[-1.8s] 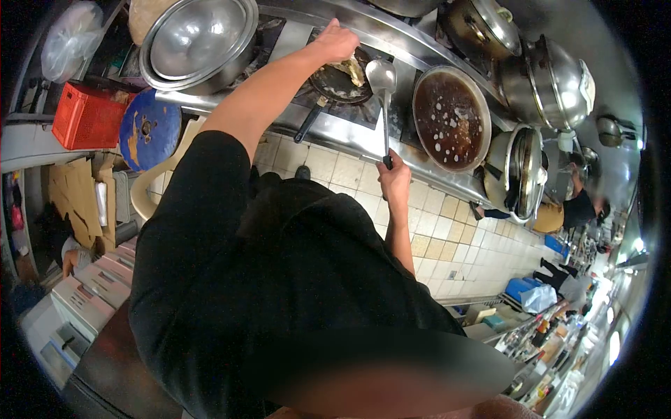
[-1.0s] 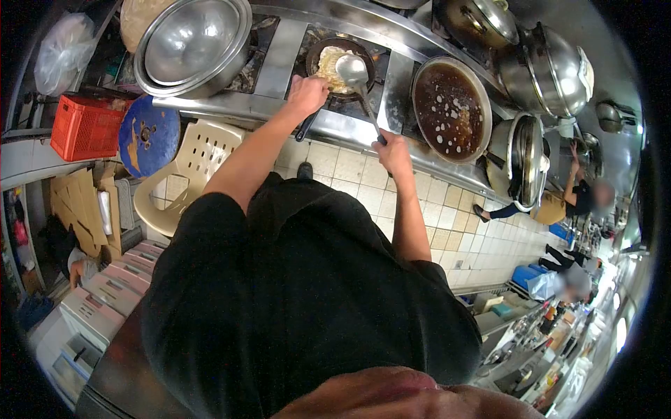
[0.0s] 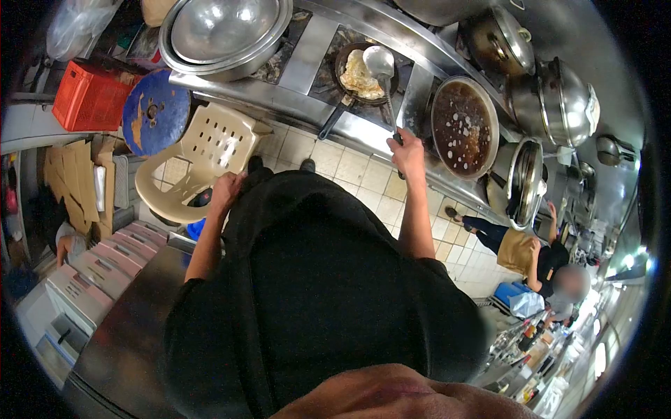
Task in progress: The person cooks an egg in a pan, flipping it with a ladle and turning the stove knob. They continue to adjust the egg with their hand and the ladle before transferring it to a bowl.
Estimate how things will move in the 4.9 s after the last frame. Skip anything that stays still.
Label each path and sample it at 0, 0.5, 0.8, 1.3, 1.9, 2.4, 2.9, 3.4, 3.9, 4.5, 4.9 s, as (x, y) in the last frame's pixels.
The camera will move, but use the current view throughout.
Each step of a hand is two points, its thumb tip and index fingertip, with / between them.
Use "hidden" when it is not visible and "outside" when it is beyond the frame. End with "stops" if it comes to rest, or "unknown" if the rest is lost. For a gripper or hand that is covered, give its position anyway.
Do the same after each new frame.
long steel ladle with black handle: (390, 105) (388, 103) (389, 101) (377, 98) (372, 93) (366, 89) (369, 90) (366, 91) (375, 103) (388, 109) (391, 108)
left hand: (243, 176)/(237, 182) (275, 163)/(272, 163) (330, 145)/(320, 143) (348, 143)/(346, 142) (348, 137)/(345, 139) (349, 137)/(343, 139) (348, 135)/(343, 138) (335, 145)/(329, 143) (302, 114)/(297, 110) (333, 127)/(330, 138) (328, 120)/(325, 129)
right hand: (390, 140)/(397, 130) (385, 141)/(391, 133) (387, 143)/(396, 135) (379, 141)/(390, 130) (376, 136)/(386, 127) (371, 132)/(380, 123) (371, 132)/(381, 123) (370, 133)/(375, 124) (372, 144)/(379, 136) (383, 149)/(387, 141) (388, 146)/(392, 138)

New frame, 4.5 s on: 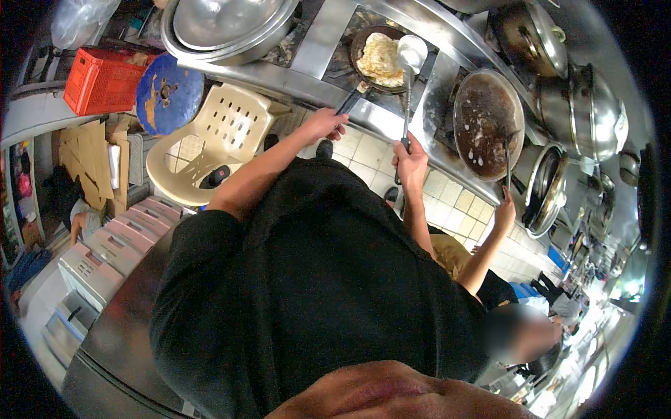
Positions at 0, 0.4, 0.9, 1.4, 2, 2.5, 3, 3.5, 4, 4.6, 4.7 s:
long steel ladle with black handle: (407, 101) (409, 99) (408, 101) (417, 107) (425, 106) (427, 104) (409, 100) (395, 96) (398, 95) (391, 102) (385, 100)
fried egg: (381, 59) (380, 61) (380, 61) (385, 61) (395, 62) (397, 57) (377, 61) stops
left hand: (346, 116)/(343, 127) (341, 109)/(338, 117) (364, 91)/(361, 86) (365, 78)/(363, 76) (382, 43)/(378, 46) (396, 34)/(390, 32) (363, 70)/(357, 63) (264, 168)/(262, 163) (248, 180)/(245, 174) (246, 195)/(246, 195) (245, 196)/(245, 197)
right hand: (397, 144)/(404, 135) (403, 141)/(409, 132) (404, 147)/(410, 135) (410, 149)/(418, 138) (419, 149)/(431, 133) (419, 149)/(431, 134) (410, 147)/(419, 131) (397, 138)/(403, 123) (386, 135)/(399, 121) (373, 139)/(389, 125) (368, 137)/(383, 123)

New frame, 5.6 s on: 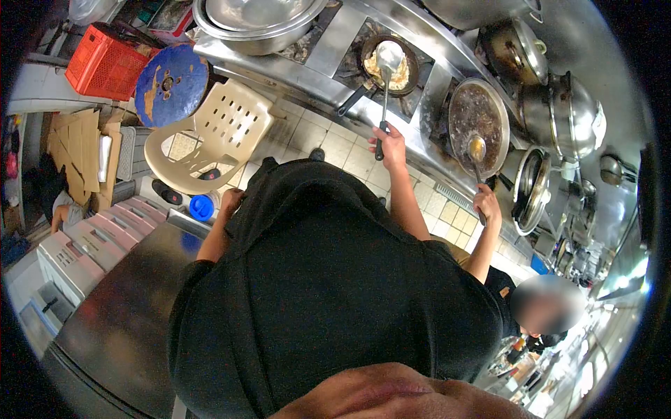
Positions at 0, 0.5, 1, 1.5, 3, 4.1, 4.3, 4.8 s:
left hand: (245, 192)/(244, 194) (245, 185)/(243, 188) (244, 184)/(242, 186) (243, 185)/(241, 184) (204, 187)/(203, 180) (203, 223)/(201, 214) stops
right hand: (374, 128)/(380, 123) (373, 129)/(373, 132) (398, 142)/(382, 144) (356, 187)/(357, 188) (320, 215)/(322, 213) (333, 232)/(330, 228) (331, 236)/(328, 232) (337, 232)/(332, 226)

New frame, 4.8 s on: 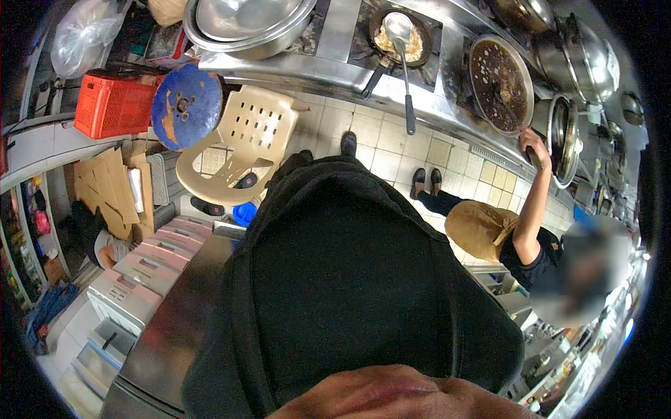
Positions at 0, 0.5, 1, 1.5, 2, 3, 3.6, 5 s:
long steel ladle with black handle: (406, 70) (406, 70) (406, 70) (406, 70) (406, 70) (420, 62) stops
left hand: (256, 230)/(251, 221) (262, 234)/(255, 224) (267, 235)/(258, 225) (271, 209)/(260, 197) (301, 179)/(298, 150) (278, 190)/(273, 184) (264, 172)/(259, 167) unknown
right hand: (385, 215)/(380, 209) (401, 205)/(393, 199) (409, 198)/(400, 192) (402, 188)/(394, 183) (385, 160)/(378, 158) (427, 96)/(428, 102) (440, 98)/(441, 94) (436, 92)/(441, 85)

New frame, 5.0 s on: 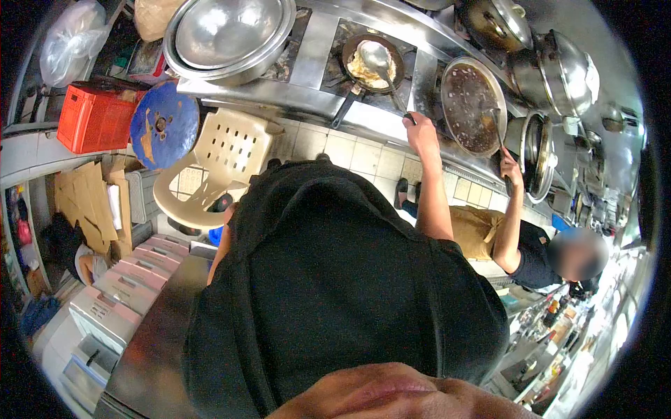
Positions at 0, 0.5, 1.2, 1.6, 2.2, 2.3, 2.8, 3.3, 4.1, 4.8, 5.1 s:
long steel ladle with black handle: (392, 88) (392, 89) (396, 94) (393, 88) (389, 98) (394, 96) (403, 96) (403, 91) (397, 98) (413, 113) (418, 115)
right hand: (405, 120)/(411, 113) (404, 122)/(408, 118) (405, 123)/(409, 119) (403, 117)/(411, 110) (403, 126)/(403, 121) (408, 125)/(408, 121) (413, 125)/(416, 121) (415, 117)/(415, 117) (410, 132)/(415, 124) (421, 149)/(425, 142) (424, 152)/(428, 145)

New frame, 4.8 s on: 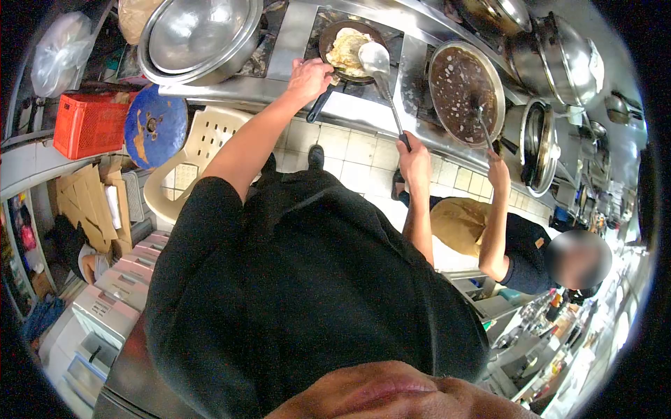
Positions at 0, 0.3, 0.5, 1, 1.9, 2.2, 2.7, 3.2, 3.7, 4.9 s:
long steel ladle with black handle: (391, 104) (396, 105) (398, 104) (403, 101) (394, 132) (395, 135) (396, 132) (386, 94) (384, 85) (374, 81)
fried egg: (350, 52) (350, 52) (354, 51) (364, 52) (370, 49) (374, 44) (346, 51) (349, 52) (352, 50) (347, 55)
left hand: (330, 78)/(330, 71) (333, 76)/(335, 73) (336, 72)/(336, 73) (363, 34)/(361, 35) (365, 30)/(360, 30) (389, 21)/(384, 19) (327, 35)/(326, 36) (329, 42)/(328, 44) (322, 44)/(320, 46) (233, 187)/(233, 183)
right hand: (402, 142)/(407, 134) (405, 145)/(411, 137) (406, 144)/(412, 134) (409, 144)/(415, 135) (411, 177)/(408, 169) (410, 184)/(408, 175) (408, 178)/(407, 171) (399, 127)/(401, 124) (399, 115)/(399, 114) (392, 109)/(396, 101)

